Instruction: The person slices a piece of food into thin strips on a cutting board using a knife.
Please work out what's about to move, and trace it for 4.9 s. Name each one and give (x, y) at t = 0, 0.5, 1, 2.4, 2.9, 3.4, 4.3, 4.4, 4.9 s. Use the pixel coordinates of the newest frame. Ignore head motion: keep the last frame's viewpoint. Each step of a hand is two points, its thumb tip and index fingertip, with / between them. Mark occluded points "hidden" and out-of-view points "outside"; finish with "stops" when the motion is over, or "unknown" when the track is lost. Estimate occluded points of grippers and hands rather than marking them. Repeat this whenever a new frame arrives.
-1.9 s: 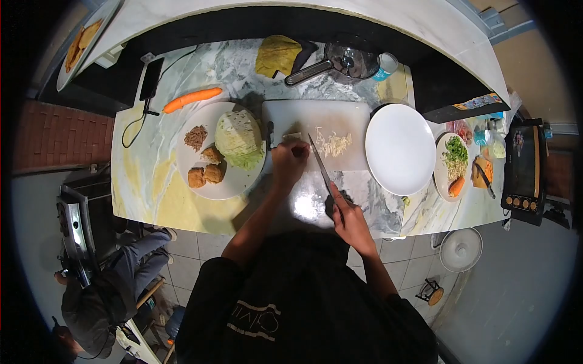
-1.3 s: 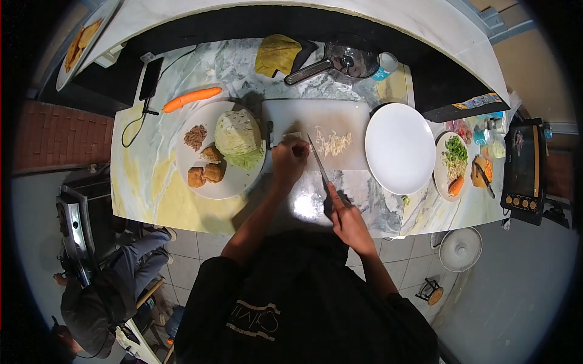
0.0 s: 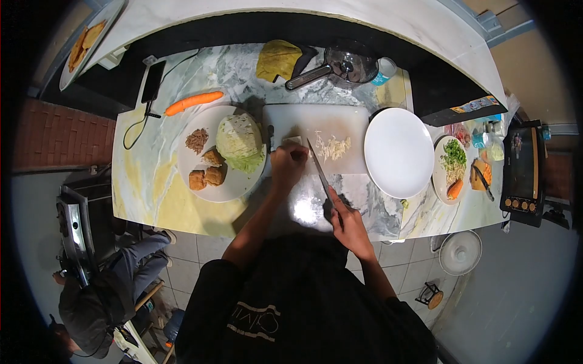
kitchen knife with black handle: (323, 179) (324, 180) (322, 180) (329, 171) (327, 173) (324, 174) (322, 158) (320, 155) (309, 155)
small white block of food: (291, 141) (291, 141) (291, 141) (291, 141) (291, 141) (294, 142) (304, 147) stops
left hand: (307, 152)/(305, 151) (307, 152)/(305, 152) (307, 153)/(305, 151) (286, 154)/(285, 151) (289, 161)/(289, 158) (292, 152)/(293, 141) (299, 148)/(305, 141) stops
right hand: (337, 213)/(334, 186) (336, 214)/(333, 186) (332, 217)/(331, 188) (339, 206)/(341, 181) (337, 207)/(338, 183) (332, 206)/(333, 181) (321, 194)/(328, 165) (321, 192)/(326, 164) (311, 190)/(316, 164)

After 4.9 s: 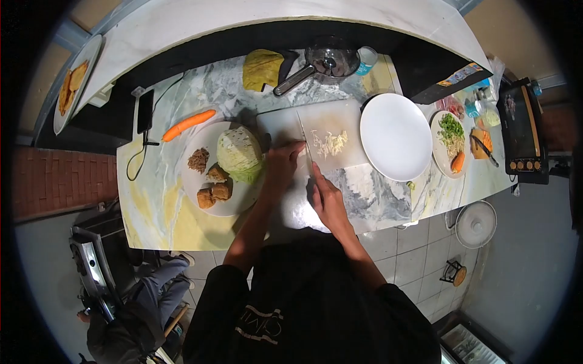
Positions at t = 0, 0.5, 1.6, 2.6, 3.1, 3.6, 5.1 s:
kitchen knife with black handle: (309, 155) (308, 156) (308, 150) (307, 155) (305, 155) (307, 158) (325, 167)
small white block of food: (300, 148) (300, 150) (301, 148) (292, 138) hidden hidden (288, 138)
left hand: (301, 148)/(305, 142) (299, 147)/(305, 143) (299, 147)/(304, 142) (290, 136)/(293, 127) (307, 154)/(307, 143) (308, 153)/(306, 145) (303, 154)/(304, 143)
right hand: (317, 188)/(317, 162) (317, 194)/(316, 164) (313, 183)/(315, 154) (314, 184)/(316, 160) (316, 184)/(322, 158) (320, 185)/(323, 159) (338, 203)/(335, 171)

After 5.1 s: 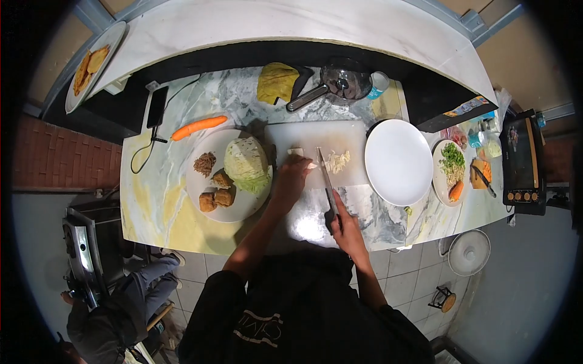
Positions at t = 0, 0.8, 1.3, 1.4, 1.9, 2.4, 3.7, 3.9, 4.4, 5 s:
left hand: (308, 170)/(310, 160) (312, 171)/(314, 167) (303, 174)/(310, 168) (302, 175)/(310, 168) (312, 175)/(312, 172) (311, 176)/(312, 171) stops

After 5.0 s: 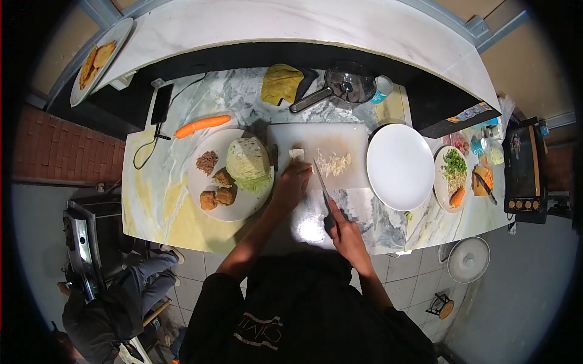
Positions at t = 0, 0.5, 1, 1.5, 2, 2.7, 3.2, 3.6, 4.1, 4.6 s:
right hand: (336, 228)/(334, 198) (329, 227)/(332, 195) (321, 229)/(325, 197) (322, 230)/(327, 196) (326, 230)/(328, 197) (329, 225)/(327, 194) (331, 220)/(331, 190) (331, 228)/(327, 197) stops

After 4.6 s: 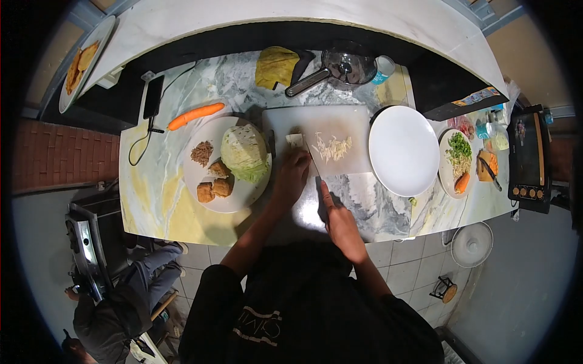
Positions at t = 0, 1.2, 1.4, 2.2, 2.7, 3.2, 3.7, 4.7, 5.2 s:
left hand: (307, 166)/(310, 158) (306, 166)/(309, 157) (306, 167)/(309, 157) (306, 164)/(308, 157) (304, 166)/(306, 156) (304, 168)/(306, 155) (305, 166)/(306, 157) (303, 169)/(307, 156) (301, 160)/(304, 148)

